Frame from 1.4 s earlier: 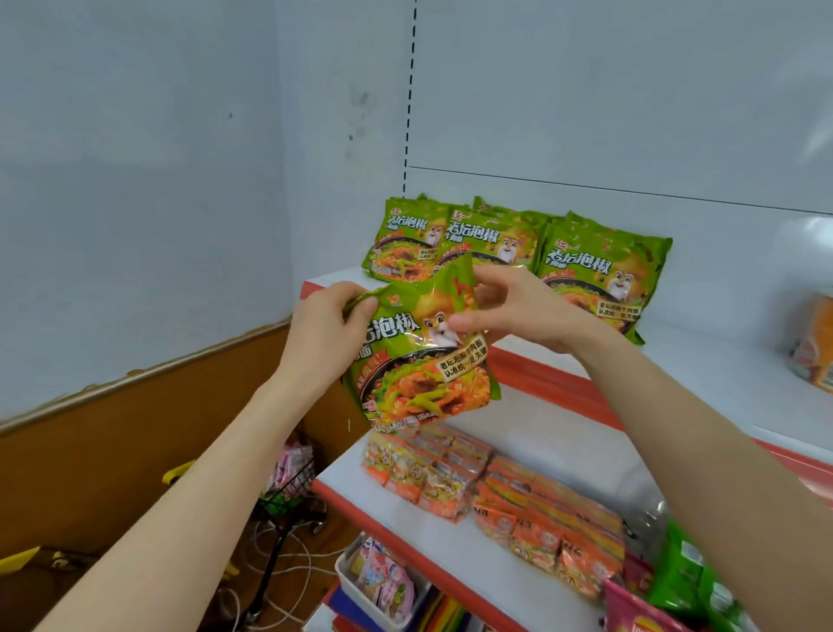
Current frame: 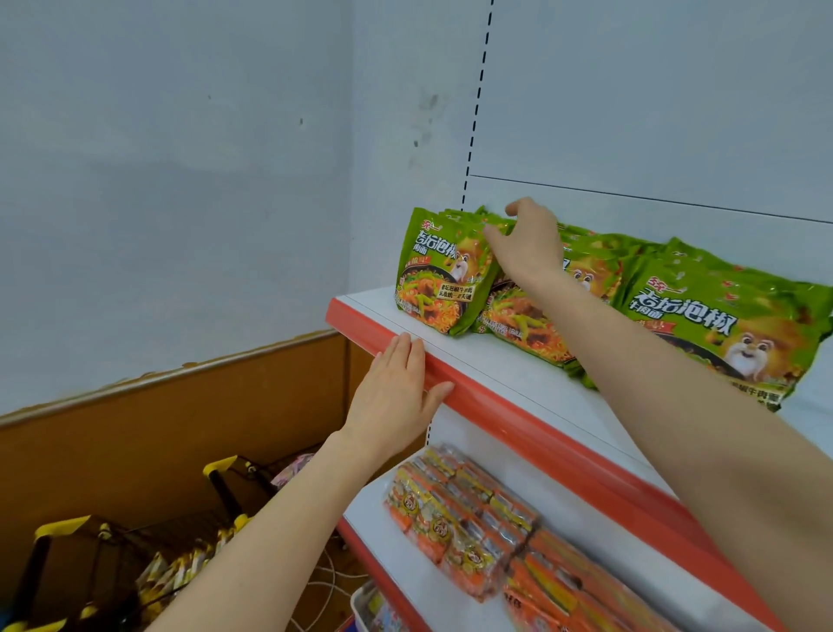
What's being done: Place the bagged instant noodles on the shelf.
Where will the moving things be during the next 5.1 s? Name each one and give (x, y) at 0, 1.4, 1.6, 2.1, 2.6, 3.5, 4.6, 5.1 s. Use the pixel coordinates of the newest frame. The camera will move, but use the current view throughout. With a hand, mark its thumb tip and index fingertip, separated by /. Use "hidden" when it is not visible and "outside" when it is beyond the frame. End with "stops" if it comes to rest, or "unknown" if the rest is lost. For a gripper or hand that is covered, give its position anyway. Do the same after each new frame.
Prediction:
green instant noodle bag: hidden outside outside outside outside outside outside (362, 569)
green instant noodle bag: hidden hidden hidden outside outside outside outside (120, 623)
left hand: (453, 376)/(420, 327) outside outside outside outside outside (162, 592)/(168, 586) (167, 432)/(182, 429)
right hand: (490, 220)/(509, 205) outside outside outside outside outside outside (423, 502)/(411, 497)

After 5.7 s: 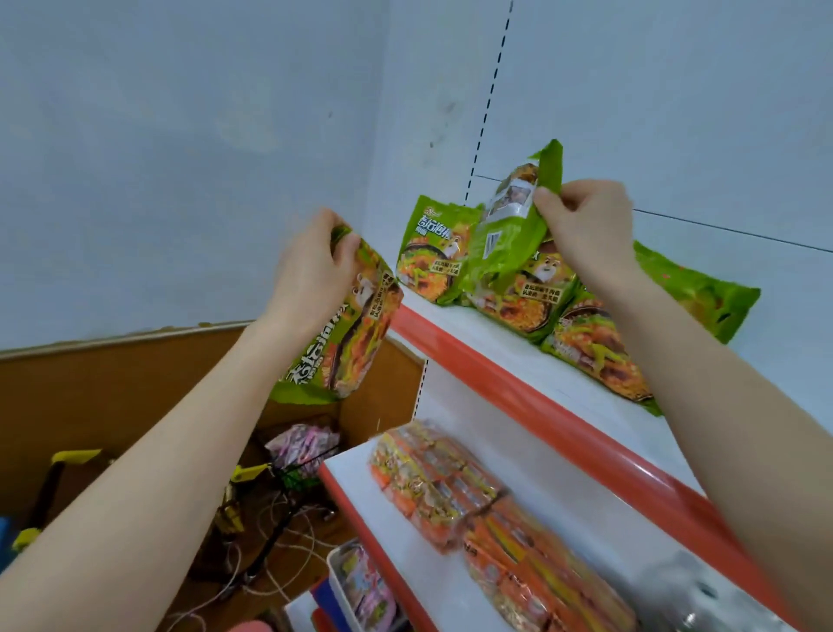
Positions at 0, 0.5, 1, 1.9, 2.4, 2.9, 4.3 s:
green instant noodle bag: (512, 231) (479, 221) (478, 295) (490, 326) (492, 279) (503, 276) (465, 219)
green instant noodle bag: (342, 323) (352, 345) (331, 351) (329, 360) (336, 359) (334, 357) (550, 343)
left hand: (349, 224)/(345, 229) (405, 257)/(388, 254) (370, 259)/(356, 262) (360, 275)/(351, 274) (363, 269)/(354, 269) (358, 264)/(352, 266) (504, 231)/(514, 245)
right hand: (534, 184)/(547, 225) (514, 190)/(527, 224) (478, 237)/(492, 248) (483, 297)/(489, 288) (524, 227)/(532, 229) (531, 231)/(539, 233) (579, 319)/(617, 329)

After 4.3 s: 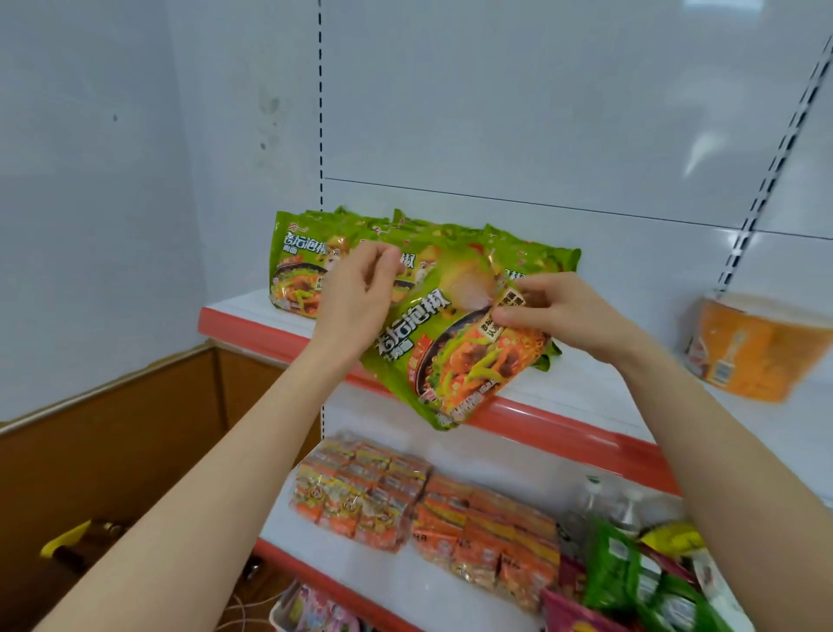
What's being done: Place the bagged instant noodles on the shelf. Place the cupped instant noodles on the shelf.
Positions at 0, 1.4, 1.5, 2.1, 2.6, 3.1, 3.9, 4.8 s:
green instant noodle bag: (453, 336) (509, 313) (501, 310) stops
left hand: (397, 249)/(408, 260) (452, 377)/(427, 338) (450, 376)/(420, 347) (248, 571)/(237, 566) outside outside outside outside
right hand: (483, 317)/(507, 313) (529, 327)/(546, 343) (544, 320)/(569, 324) (241, 454)/(249, 435) outside outside outside outside

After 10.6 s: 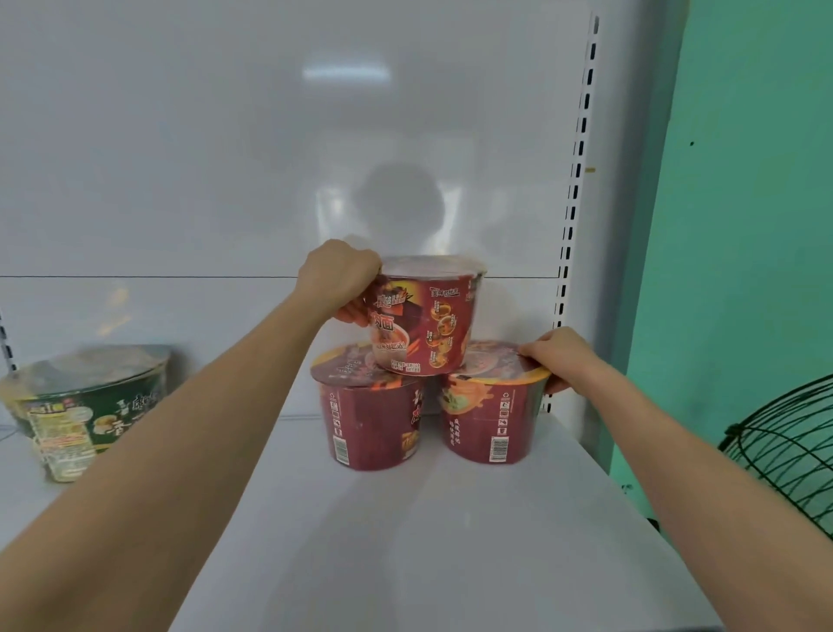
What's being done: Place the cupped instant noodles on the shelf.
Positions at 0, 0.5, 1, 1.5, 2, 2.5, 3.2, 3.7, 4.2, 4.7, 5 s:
left hand: (370, 276)/(372, 301) (376, 275)/(378, 304) (340, 241)/(320, 304) outside unknown
right hand: (520, 352)/(525, 365) (519, 352)/(526, 364) (563, 350)/(561, 363) (204, 421)/(218, 430) unknown

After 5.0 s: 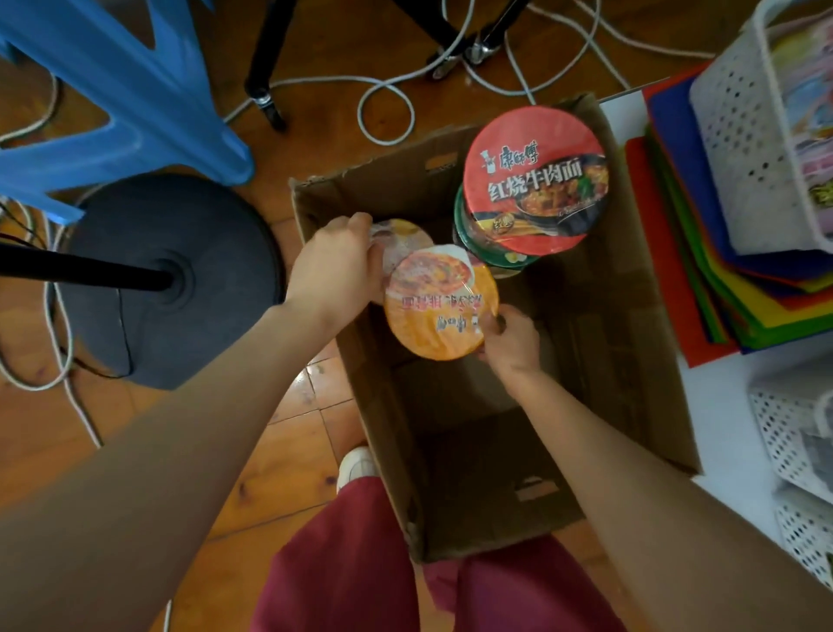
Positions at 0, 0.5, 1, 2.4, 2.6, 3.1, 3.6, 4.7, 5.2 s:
orange instant noodle cup: (440, 302) (491, 366) (489, 365) hidden hidden hidden hidden hidden hidden
orange instant noodle cup: (401, 242) (407, 262) (420, 272) hidden hidden hidden hidden hidden hidden
left hand: (377, 235)/(366, 218) (405, 254)/(372, 230) (398, 259)/(369, 250) unknown
right hand: (484, 312)/(477, 316) (534, 359)/(528, 358) (529, 357)/(523, 353) unknown

